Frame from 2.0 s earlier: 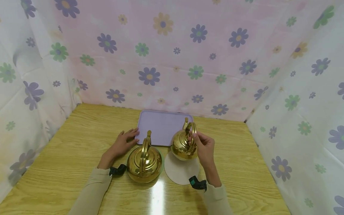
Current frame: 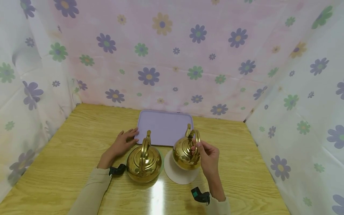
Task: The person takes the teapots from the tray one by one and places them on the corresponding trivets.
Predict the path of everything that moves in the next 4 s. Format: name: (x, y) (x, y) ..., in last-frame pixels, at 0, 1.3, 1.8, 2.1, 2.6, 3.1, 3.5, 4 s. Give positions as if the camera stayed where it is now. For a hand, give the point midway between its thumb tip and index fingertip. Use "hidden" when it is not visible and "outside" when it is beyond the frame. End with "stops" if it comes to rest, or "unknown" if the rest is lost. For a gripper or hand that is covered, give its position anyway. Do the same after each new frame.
small gold teapot: (187, 153) (187, 158) (186, 161) (186, 162) (184, 163) (185, 163) (184, 164) (183, 165)
right hand: (192, 142) (192, 148) (193, 151) (192, 152) (190, 153) (191, 153) (189, 154) (187, 155)

